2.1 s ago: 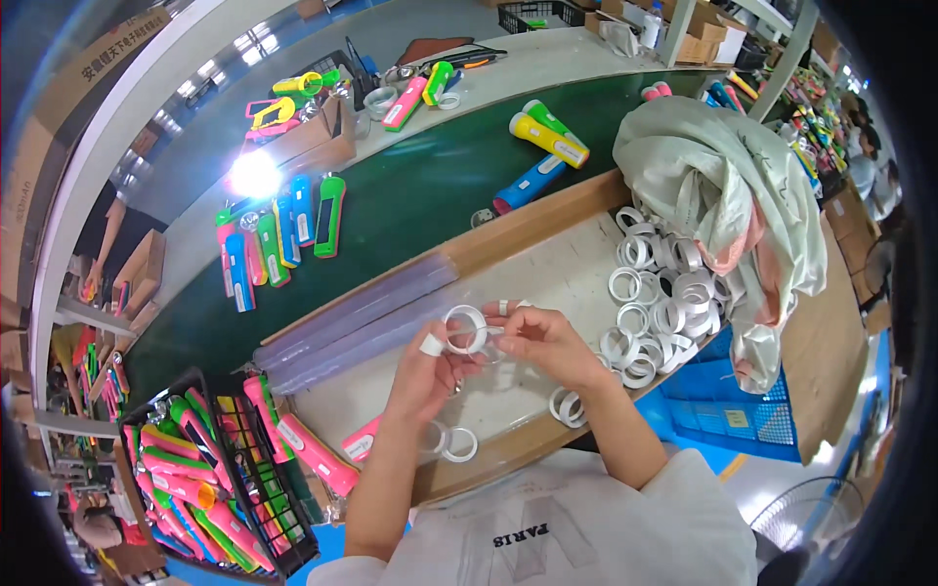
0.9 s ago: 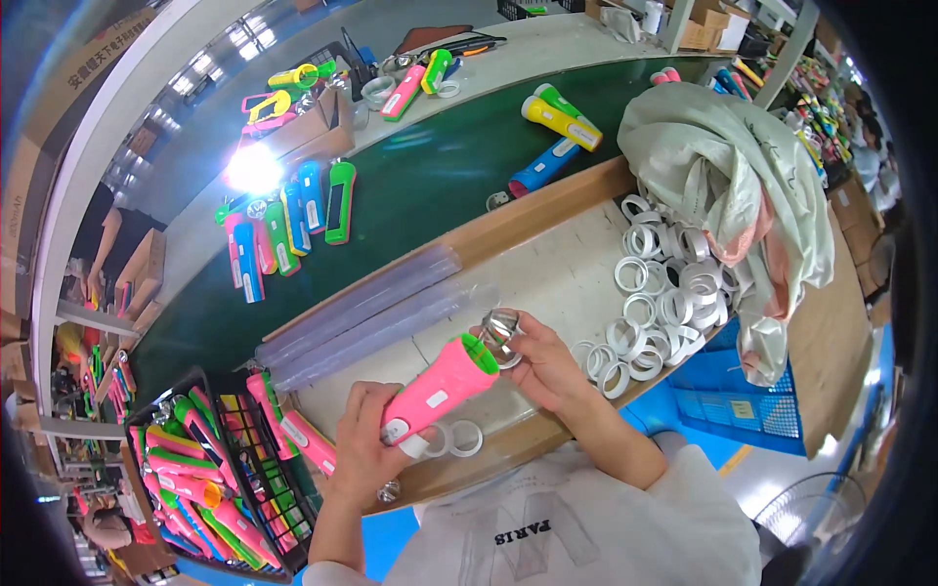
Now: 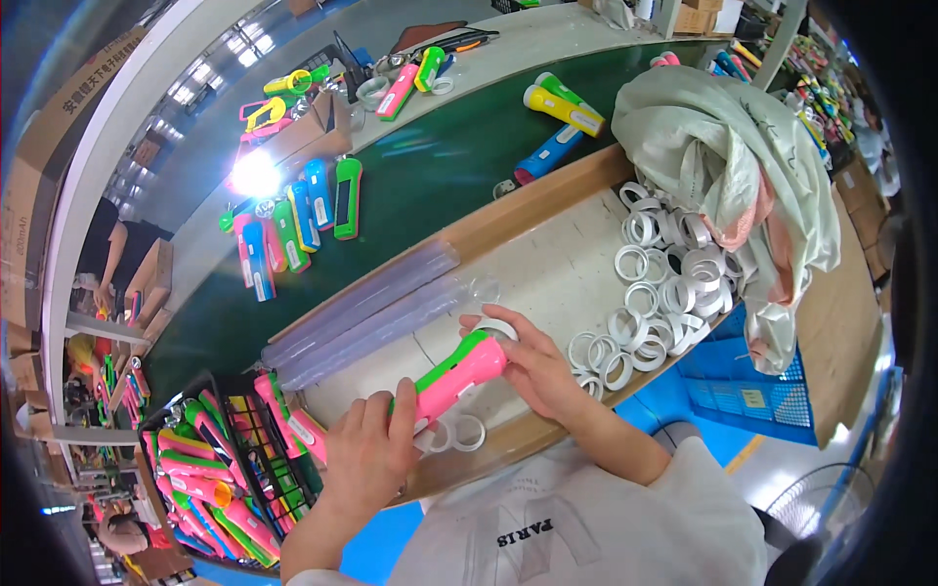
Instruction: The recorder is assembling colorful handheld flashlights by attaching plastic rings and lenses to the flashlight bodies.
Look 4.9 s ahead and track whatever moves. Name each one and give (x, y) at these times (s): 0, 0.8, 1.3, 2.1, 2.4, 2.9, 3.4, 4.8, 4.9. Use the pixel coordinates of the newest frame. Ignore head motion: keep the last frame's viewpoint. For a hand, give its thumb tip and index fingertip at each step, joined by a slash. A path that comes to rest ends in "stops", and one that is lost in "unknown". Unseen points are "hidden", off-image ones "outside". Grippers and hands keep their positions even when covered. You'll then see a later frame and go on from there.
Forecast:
pink and green flashlight: (451, 378) (473, 421) (486, 362) (497, 399) (503, 435) (478, 377) (443, 183) (446, 172) (446, 172)
pink and blue flashlight: (548, 154) (548, 154) (548, 154) (548, 154) (548, 154) (548, 154) (563, 149) (483, 341) (483, 341)
white plastic ring: (495, 328) hidden hidden (497, 334) (510, 366) (486, 310) (462, 146) (482, 148) (482, 148)
left hand: (415, 427)/(405, 383) (467, 461)/(467, 400) (471, 416)/(468, 360) (523, 434)/(512, 408) (495, 472)/(537, 450) (468, 410)/(510, 393) (438, 242)/(419, 208) (443, 368)/(456, 343) (445, 366)/(448, 339)
right hand: (506, 337)/(482, 310) (519, 403)/(487, 370) (516, 303)/(493, 331) (507, 333)/(498, 314) (551, 354)/(540, 359) (527, 304)/(498, 304) (574, 142)/(575, 128) (614, 290)/(628, 274) (617, 284)/(628, 269)

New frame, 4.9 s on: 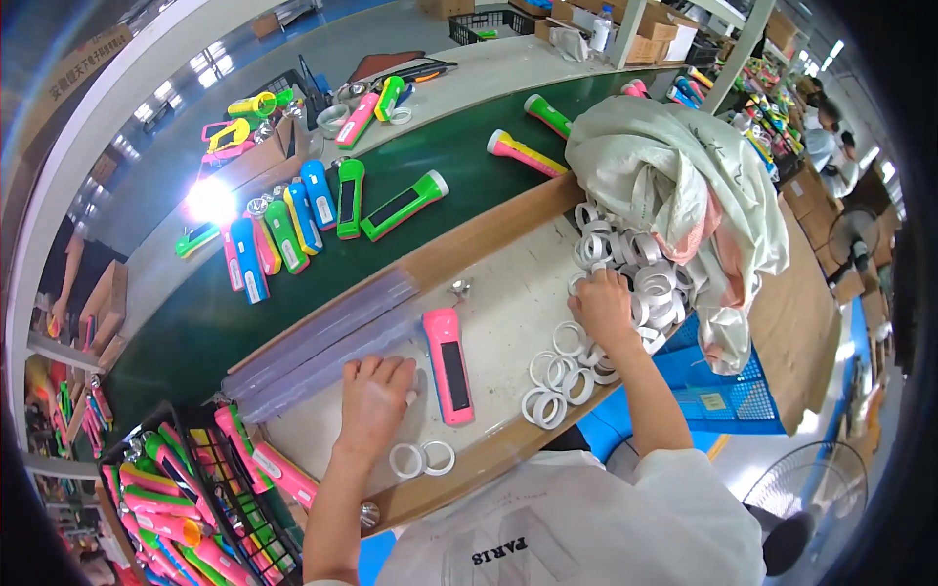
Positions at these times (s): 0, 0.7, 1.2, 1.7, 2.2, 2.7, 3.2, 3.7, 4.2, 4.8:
pink and blue flashlight: (448, 366) (448, 366) (418, 360) (426, 403) (423, 407) (444, 427) (459, 405) (470, 385) (479, 384) (505, 399)
white plastic ring: (582, 287) (485, 338) (501, 334) (489, 344) (488, 347) (508, 393) (499, 365) (491, 344) (483, 345) (501, 356)
left hand: (409, 393)/(412, 365) (461, 378)/(439, 343) (403, 420)/(392, 372) (391, 473)/(388, 417) (389, 477)/(395, 426) (408, 482)/(415, 427) (418, 460)/(457, 419) (451, 437)/(455, 395) (470, 430)/(444, 402) (510, 466)/(510, 436)
right hand: (572, 305)/(583, 291) (483, 370)/(485, 298) (494, 367)/(498, 307) (486, 380)/(489, 308) (486, 381)/(487, 315) (505, 429)/(478, 359) (467, 345)/(446, 360) (492, 315)/(465, 334) (502, 318)/(472, 318) (508, 355)/(513, 358)

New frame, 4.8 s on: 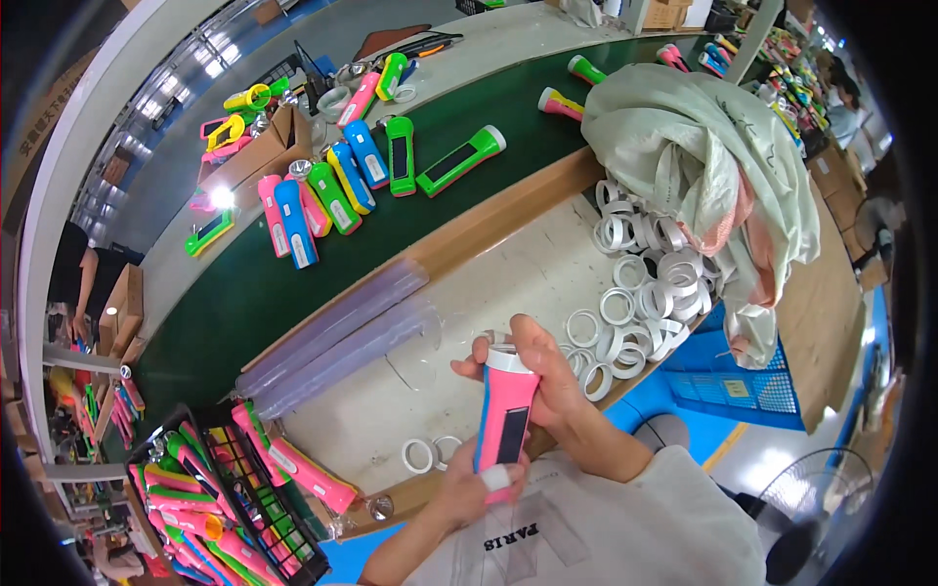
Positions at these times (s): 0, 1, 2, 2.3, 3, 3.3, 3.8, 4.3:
pink and blue flashlight: (506, 420) (366, 166) stops
green and pink flashlight: (400, 157) (400, 157) (251, 355) (348, 415) (413, 462) (422, 468) (400, 463) (387, 465)
white plastic ring: (511, 359) (359, 136) stops
white plastic ring: hidden (600, 310) (485, 374) (485, 369) (471, 384) (459, 393) (474, 386) (473, 417)
left hand: (520, 468)/(523, 433) (425, 162)/(393, 159) (310, 374)/(278, 338) (400, 444)/(378, 425) (422, 497)/(396, 456) (388, 502)/(398, 448) (391, 503)/(371, 448) (381, 497)/(364, 442)
right hand: (519, 358)/(525, 358) (561, 339)/(583, 332) (446, 352)/(444, 317) (495, 376)/(489, 348) (476, 410)/(451, 356) (474, 420)/(448, 378) (480, 419)/(471, 380) (482, 449)/(462, 406)

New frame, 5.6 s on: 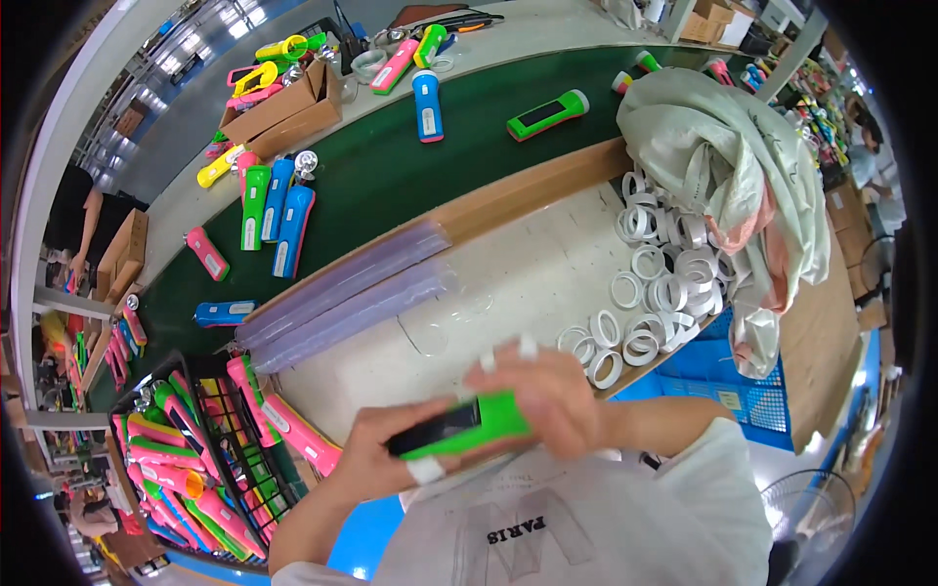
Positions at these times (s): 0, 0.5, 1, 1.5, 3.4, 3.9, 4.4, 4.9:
green and pink flashlight: (462, 426) (477, 363) (489, 403) (513, 442) (520, 398) (540, 440) (531, 341) (441, 145)
white plastic ring: hidden (516, 323) (495, 357) (522, 386) (541, 352) (561, 380) (566, 288) (472, 124)
left hand: (456, 456)/(454, 402) (455, 404)/(444, 362) (518, 444)/(501, 414) (532, 491)/(539, 456) (528, 439)/(511, 406) (536, 489)/(550, 449) (517, 393)/(507, 350) (419, 155)/(412, 142)
right hand: (521, 400)/(489, 392) (544, 316)/(492, 292) (498, 365)/(495, 330) (556, 386)/(539, 367) (527, 353)/(537, 342) (586, 376)/(559, 369) (545, 298)/(549, 278) (584, 358)/(605, 340)

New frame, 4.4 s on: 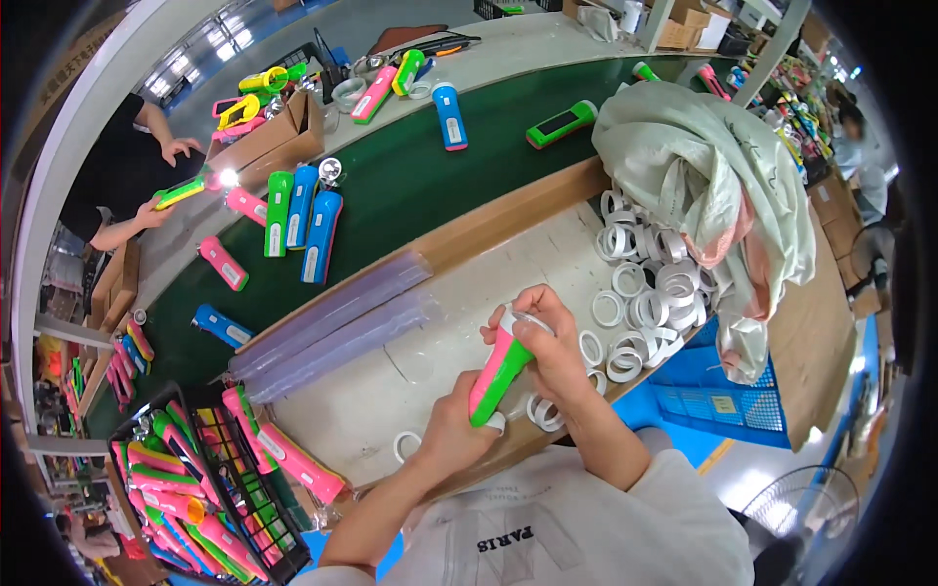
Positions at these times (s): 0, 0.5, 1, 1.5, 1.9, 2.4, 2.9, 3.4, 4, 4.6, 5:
green and pink flashlight: (500, 371) (412, 179) (406, 205) stops
blue and pink flashlight: (321, 236) (321, 236) (276, 247) (276, 275) (276, 275) (294, 257) (432, 380) (417, 374) (439, 430) (441, 389) (439, 420)
white plastic ring: (526, 322) (437, 161) (438, 177) stops
white plastic ring: hidden (595, 340) (497, 318) (498, 305) (447, 332) (452, 326) (462, 322) (455, 334) (465, 345) (474, 354) (460, 355)
clear round lens: hidden hidden hidden (454, 353) (449, 332) (454, 327) hidden hidden hidden hidden hidden
left hand: (498, 417)/(486, 376) (394, 189)/(387, 176) (297, 265)/(301, 245) (447, 359)/(461, 337) (360, 281)/(352, 265) (306, 298)/(287, 271) (382, 415)/(407, 374) (390, 424)/(382, 372) (425, 459)/(420, 401) (428, 429)/(411, 381) (403, 421)/(459, 418)
right hand: (516, 326)/(519, 306) (564, 378)/(584, 359) (490, 350)/(501, 339) (523, 282)/(504, 297) (475, 299)/(452, 326) (476, 294)/(460, 327) (485, 294)/(458, 296) (478, 327)/(436, 309) (492, 404)/(444, 360) (466, 310)/(434, 328) (486, 345)/(452, 331)

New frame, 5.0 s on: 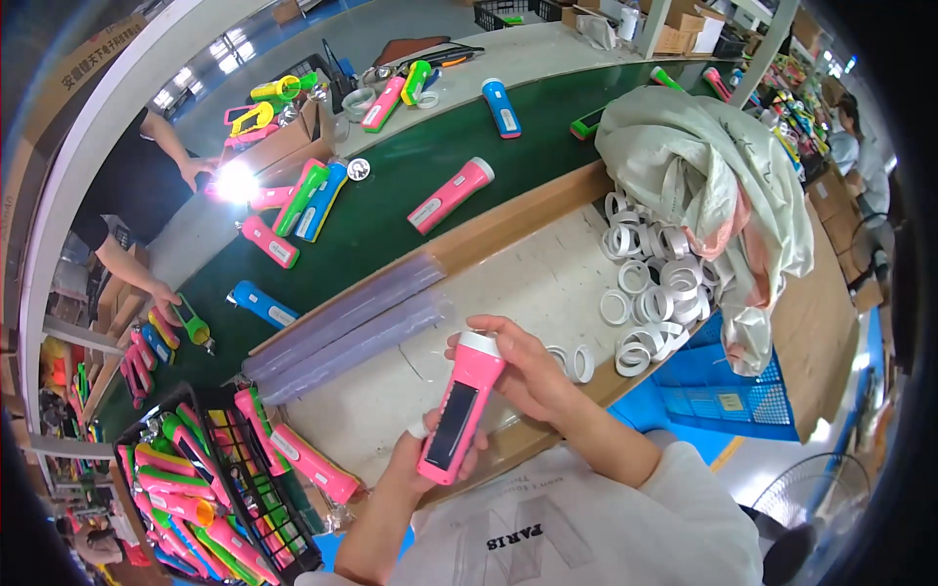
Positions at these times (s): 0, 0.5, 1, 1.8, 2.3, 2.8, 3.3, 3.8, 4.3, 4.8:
blue and pink flashlight: (460, 409) (525, 451) (488, 396) (496, 372) (396, 250) (424, 178) stops
blue and yellow flashlight: (322, 201) (322, 201) (322, 201) (322, 201) (322, 201) (322, 201) (322, 201) (322, 201) (353, 175) (351, 298)
white plastic ring: (481, 344) (549, 390) (499, 340) (514, 327) (408, 203) (402, 148) stops
white plastic ring: hidden hidden hidden hidden hidden (572, 382) (511, 345) (480, 335) (494, 323) (488, 325)
white plastic ring: (426, 444) (426, 444) (426, 444) (426, 444) (426, 444) (429, 438) (480, 286) stops
white plastic ring: (457, 442) (457, 442) (457, 442) (457, 442) (457, 442) (455, 443) (507, 286) stops
clear round lens: hidden hidden hidden hidden hidden hidden (431, 371) (477, 335) (494, 323) (488, 325)
left hand: (423, 413)/(476, 410) (528, 502)/(546, 464) (497, 436)/(491, 407) (474, 428)/(462, 373) (390, 304)/(366, 256) (429, 461)/(459, 429) (425, 388)/(433, 357) (488, 365)/(475, 337) (356, 209)/(335, 199) (340, 348)/(334, 308)
right hand: (505, 334)/(470, 324) (572, 383)/(540, 374) (529, 337)/(499, 326) (501, 363)/(501, 306) (554, 362)/(553, 330) (550, 429)/(552, 392) (524, 326)/(497, 308) (499, 316)/(473, 314) (515, 293)/(499, 326) (513, 296)/(491, 327)

